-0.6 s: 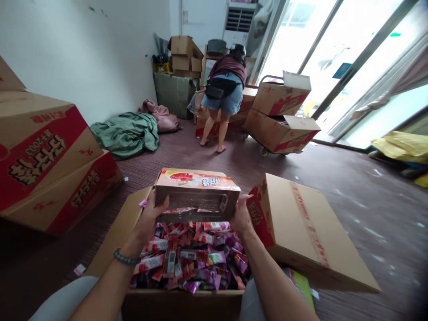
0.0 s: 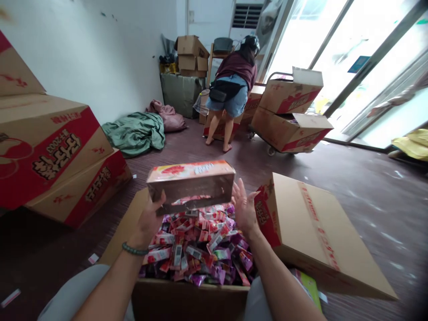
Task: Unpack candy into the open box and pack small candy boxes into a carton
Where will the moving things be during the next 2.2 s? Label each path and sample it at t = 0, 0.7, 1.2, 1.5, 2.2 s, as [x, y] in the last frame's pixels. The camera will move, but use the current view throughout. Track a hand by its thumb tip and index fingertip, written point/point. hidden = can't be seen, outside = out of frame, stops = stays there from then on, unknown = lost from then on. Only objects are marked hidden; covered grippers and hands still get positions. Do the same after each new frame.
red and white candy box with clear tray: [191, 185] [98, 161] [71, 165] [56, 173] [88, 171]
left hand: [163, 189]/[161, 180] [70, 188]/[88, 174] [33, 196]/[66, 182] [16, 205]/[53, 189] [63, 190]/[85, 180]
right hand: [251, 191]/[235, 179] [165, 236]/[167, 213] [176, 207]/[177, 194] [156, 225]/[154, 212] [148, 242]/[149, 225]

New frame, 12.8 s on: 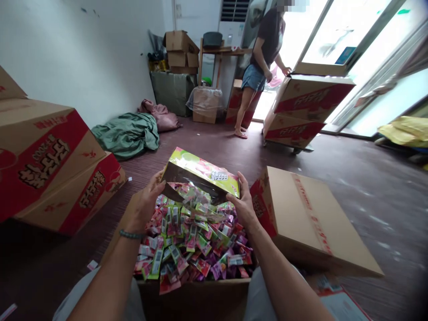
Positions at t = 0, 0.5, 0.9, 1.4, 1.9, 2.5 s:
green and pink candy box: [201, 181] [186, 187] [107, 174] [89, 180] [98, 180] [109, 178]
left hand: [169, 182]/[168, 171] [156, 183]/[157, 178] [81, 188]/[85, 181] [62, 193]/[67, 186] [79, 192]/[80, 183] [87, 189]/[90, 180]
right hand: [226, 193]/[238, 172] [235, 185]/[236, 171] [174, 227]/[177, 197] [161, 214]/[165, 198] [204, 205]/[203, 200] [213, 212]/[217, 204]

